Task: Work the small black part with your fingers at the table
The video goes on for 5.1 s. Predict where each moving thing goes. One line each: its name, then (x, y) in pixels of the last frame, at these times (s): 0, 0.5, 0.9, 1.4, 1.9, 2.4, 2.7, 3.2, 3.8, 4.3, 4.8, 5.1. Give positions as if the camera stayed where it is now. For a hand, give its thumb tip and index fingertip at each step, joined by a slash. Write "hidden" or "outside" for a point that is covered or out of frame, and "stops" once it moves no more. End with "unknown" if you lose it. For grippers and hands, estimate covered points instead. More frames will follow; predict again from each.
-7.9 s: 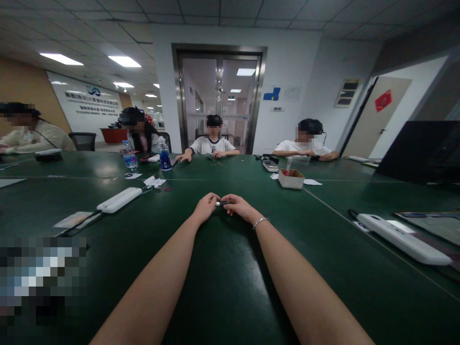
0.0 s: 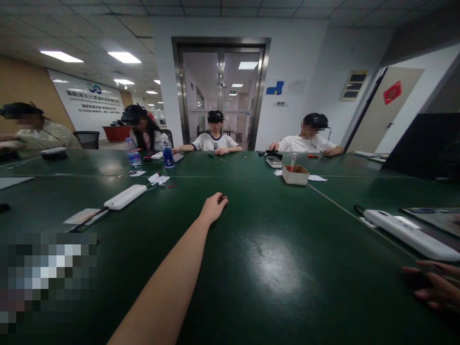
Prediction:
left hand: (227, 201)/(227, 200) (228, 200)/(226, 198) (229, 201)/(226, 199) (222, 196)/(223, 193) (222, 192)/(221, 193) (222, 193)/(220, 194) (222, 192)/(219, 193) (221, 194)/(220, 192) (221, 195)/(220, 196) (221, 196)/(219, 199) stops

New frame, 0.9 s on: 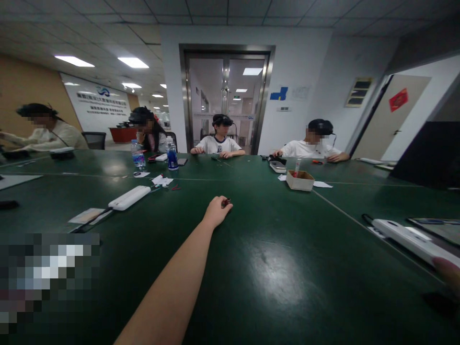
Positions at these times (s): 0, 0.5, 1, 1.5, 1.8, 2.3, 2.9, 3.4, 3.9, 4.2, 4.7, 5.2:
left hand: (232, 205)/(230, 203) (226, 200)/(226, 197) (225, 196)/(224, 197) (225, 197)/(223, 198) (225, 196)/(223, 197) (224, 198)/(223, 196) (224, 199)/(223, 200) stops

